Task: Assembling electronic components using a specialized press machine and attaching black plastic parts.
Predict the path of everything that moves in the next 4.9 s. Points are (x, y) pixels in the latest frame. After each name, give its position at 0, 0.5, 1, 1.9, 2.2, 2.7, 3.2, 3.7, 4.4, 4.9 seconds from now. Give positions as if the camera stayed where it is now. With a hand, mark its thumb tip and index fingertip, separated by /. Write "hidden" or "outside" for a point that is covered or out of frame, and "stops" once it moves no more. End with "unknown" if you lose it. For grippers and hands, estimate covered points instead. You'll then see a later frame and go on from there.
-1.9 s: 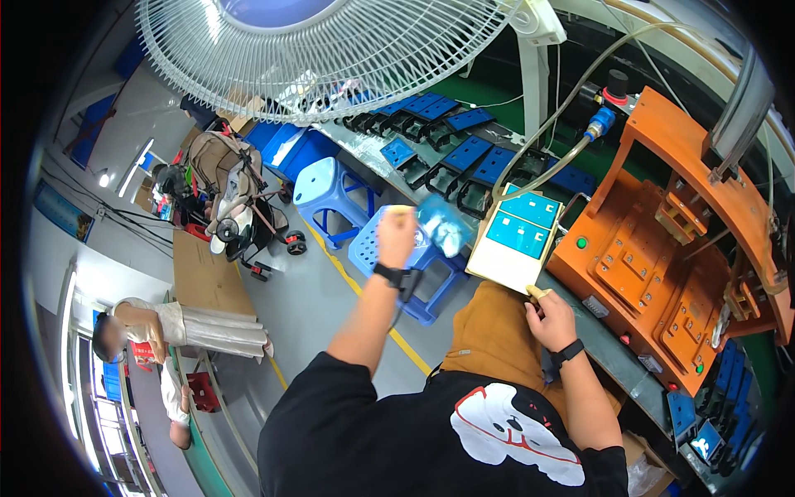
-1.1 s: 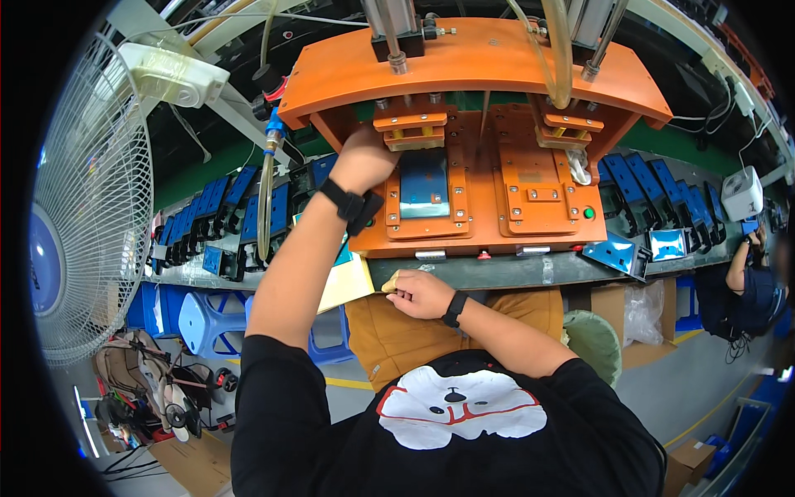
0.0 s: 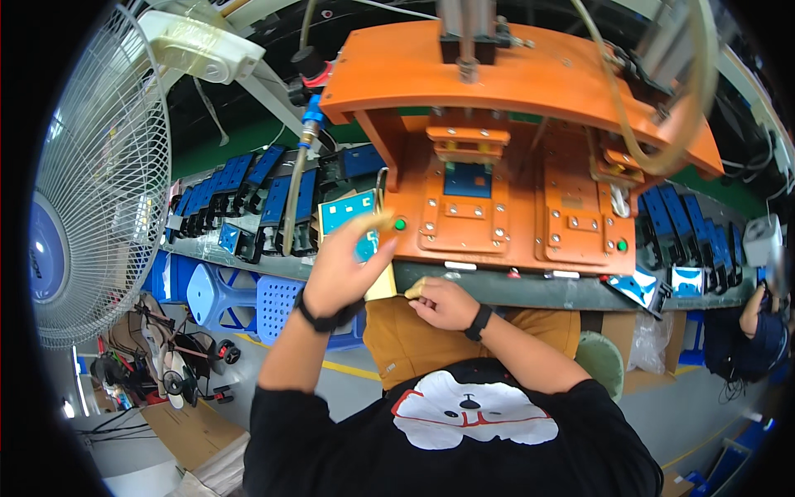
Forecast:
black plastic housing: hidden hidden hidden (325, 341) (425, 280) (454, 188) (438, 202) (438, 202) (438, 202) (470, 204)
blue adhesive film with cutouts: (365, 246) (365, 246) (365, 246) (365, 246) (365, 246) (365, 246) (365, 246) (353, 246) (257, 292) (444, 275)
left hand: (392, 246)/(391, 217) (265, 133)/(264, 134) (288, 128)/(283, 127) (386, 379)/(393, 343) (432, 351)/(442, 325) (398, 310)/(400, 294) (394, 268)/(372, 242) (387, 259)/(372, 244) (235, 300)/(240, 300) (415, 255)/(414, 251)
right hand: (415, 304)/(412, 298) (418, 308)/(416, 302) (420, 299)/(419, 293) (382, 404)/(363, 389) (472, 342)/(467, 334) (478, 246)/(474, 210) (384, 282)/(394, 251) (400, 324)/(396, 307) (432, 318)/(418, 296) (506, 245)/(506, 231)

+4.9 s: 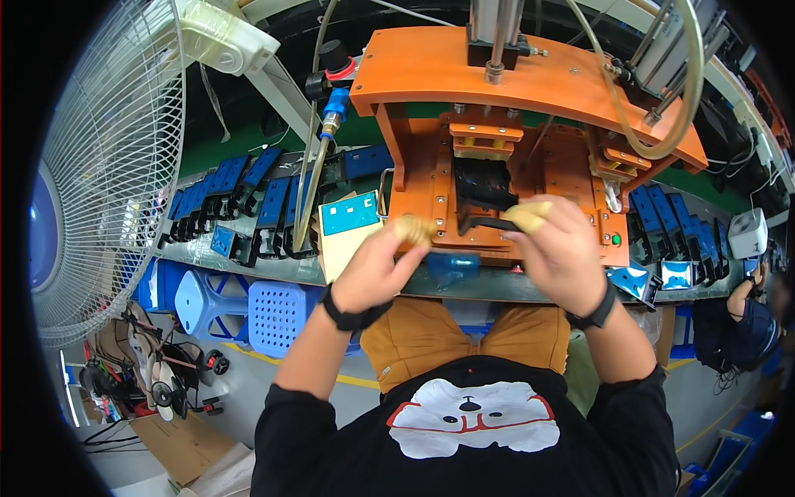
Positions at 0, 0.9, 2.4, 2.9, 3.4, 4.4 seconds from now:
black plastic housing: (484, 194) (548, 298) hidden hidden hidden hidden
blue adhesive film with cutouts: (452, 267) (464, 175) (443, 165) (443, 165) (443, 165) hidden
small blue hand tool: hidden hidden (432, 306) (443, 308) (446, 293) hidden
left hand: (423, 249)/(422, 245) (453, 138)/(457, 112) (188, 243)/(191, 260) (181, 237)/(178, 258) (297, 358)/(310, 367) (359, 478)/(365, 478)
right hand: (515, 234)/(516, 220) (613, 320)/(593, 319) (418, 309)/(415, 302) (432, 305)/(426, 297) (435, 300)/(431, 282) (185, 225)/(190, 213)

